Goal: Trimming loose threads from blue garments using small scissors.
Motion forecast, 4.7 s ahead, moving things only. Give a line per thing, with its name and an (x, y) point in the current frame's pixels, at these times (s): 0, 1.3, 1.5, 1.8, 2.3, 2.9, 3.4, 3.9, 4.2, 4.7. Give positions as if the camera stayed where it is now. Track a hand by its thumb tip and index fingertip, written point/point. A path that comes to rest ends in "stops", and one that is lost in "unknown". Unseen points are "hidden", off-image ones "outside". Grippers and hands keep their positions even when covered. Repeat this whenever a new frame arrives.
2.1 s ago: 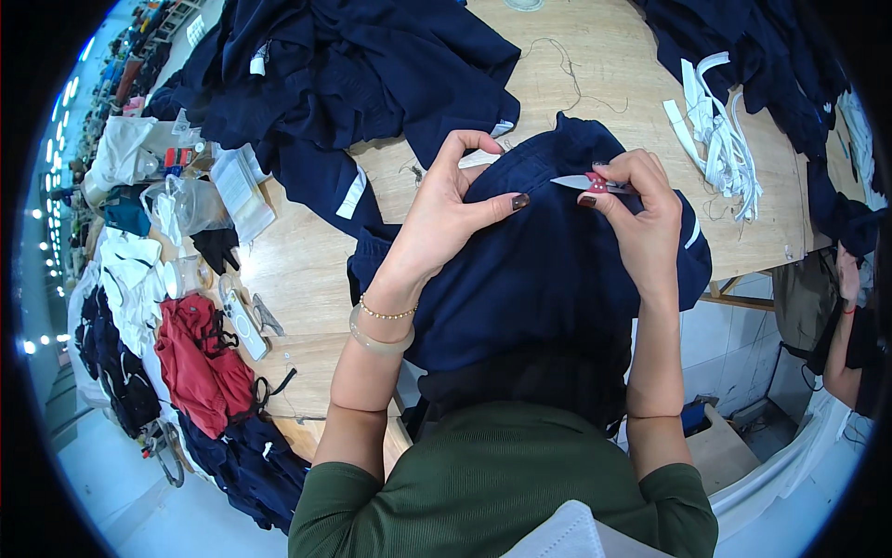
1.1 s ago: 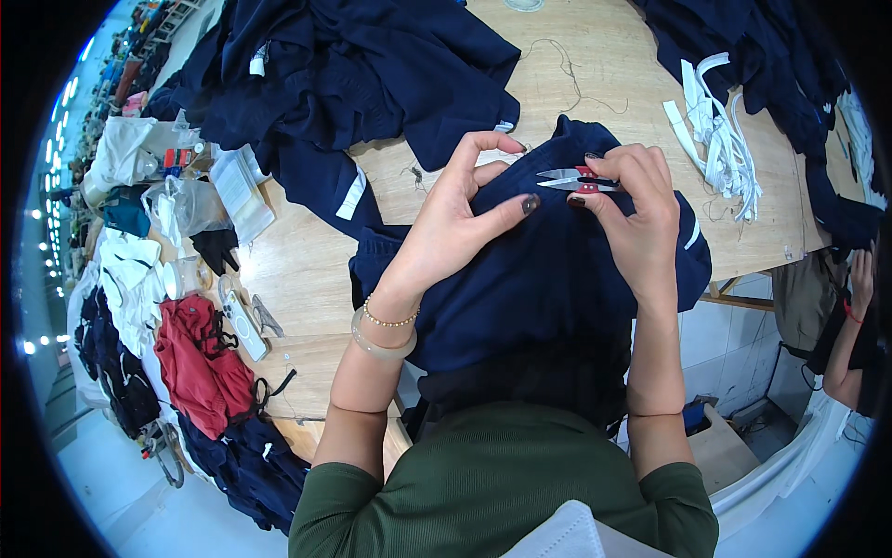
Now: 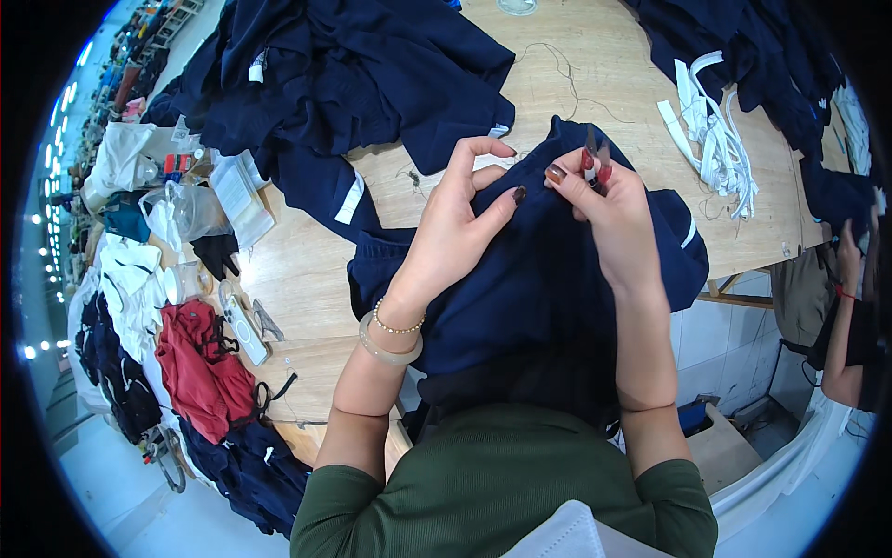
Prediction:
small red thread snips: (595, 163) (562, 178) (555, 182) (557, 176) (547, 160) (597, 175) (547, 169) (545, 146) (642, 120) (542, 160)
left hand: (518, 197)/(508, 157) (513, 171)/(520, 176) (513, 171)/(518, 177) (503, 167)/(508, 165) (513, 204)/(503, 165) (499, 211)/(509, 199) (506, 207)/(506, 192) (497, 180)/(497, 175) (479, 167)/(485, 167) (481, 161)/(486, 162)
right hand: (554, 175)/(554, 179) (562, 191)/(581, 175) (555, 194)/(575, 177) (556, 190)/(576, 176) (523, 166)/(527, 164) (569, 173)/(565, 153) (537, 180)/(538, 176) (537, 156)/(527, 156) (630, 116)/(633, 122) (548, 169)/(560, 156)

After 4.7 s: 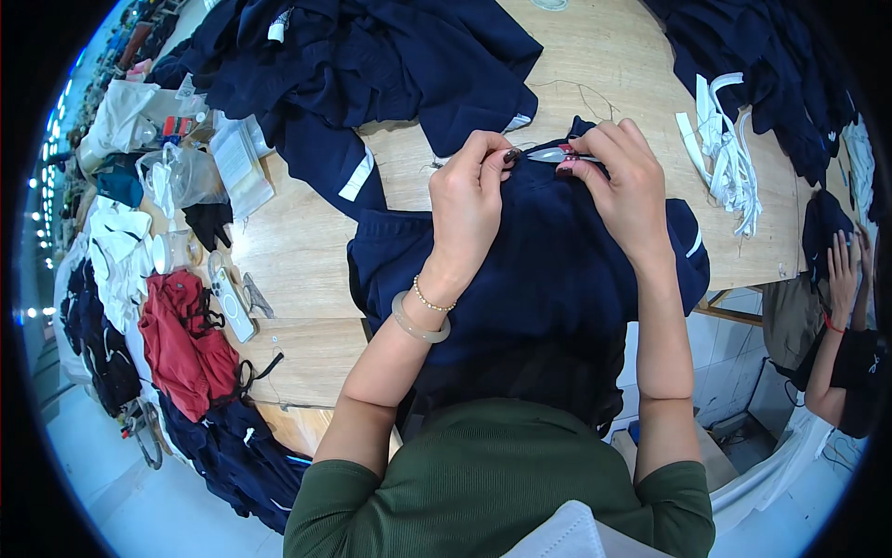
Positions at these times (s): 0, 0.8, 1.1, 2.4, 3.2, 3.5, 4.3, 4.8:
small red thread snips: (563, 155) (551, 154) (606, 138) (578, 127) (633, 192) (628, 166) (611, 163) (609, 165)
navy garment with white trim: (532, 251) (532, 252) (535, 250) (530, 253) (520, 191) (525, 192) (526, 208) (524, 208)
left hand: (501, 149)/(506, 150) (501, 146)/(505, 148) (440, 137)/(448, 113) (478, 217)/(479, 191) (392, 179)/(426, 149) (445, 180)/(471, 148) (529, 198)/(498, 183) (452, 154)/(448, 160)
right hand: (568, 165)/(582, 153) (557, 165)/(570, 152) (604, 148)/(616, 141) (573, 144)/(555, 143) (644, 184)/(625, 161) (609, 164)/(593, 151) (584, 158)/(571, 155) (584, 160)/(569, 157)

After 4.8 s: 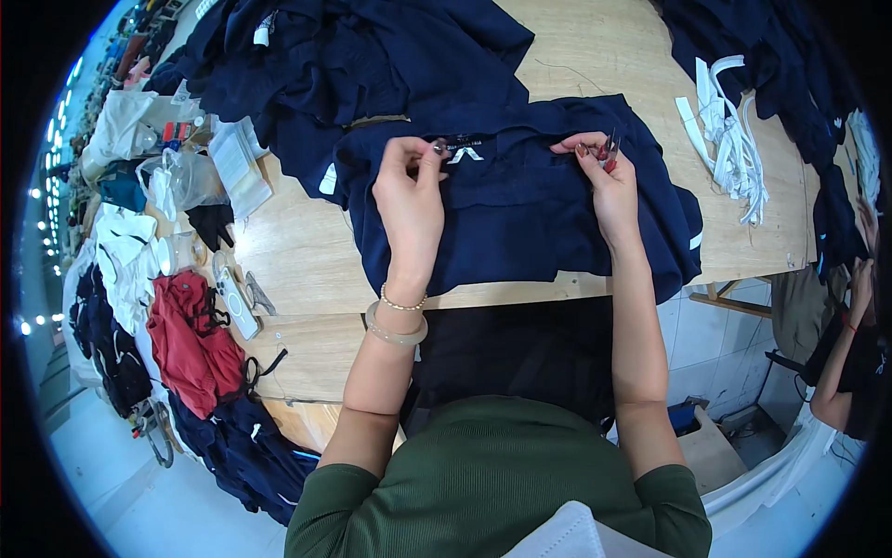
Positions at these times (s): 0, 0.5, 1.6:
left hand: (445, 145)/(442, 152) (480, 173)/(482, 173) (443, 152)/(448, 153)

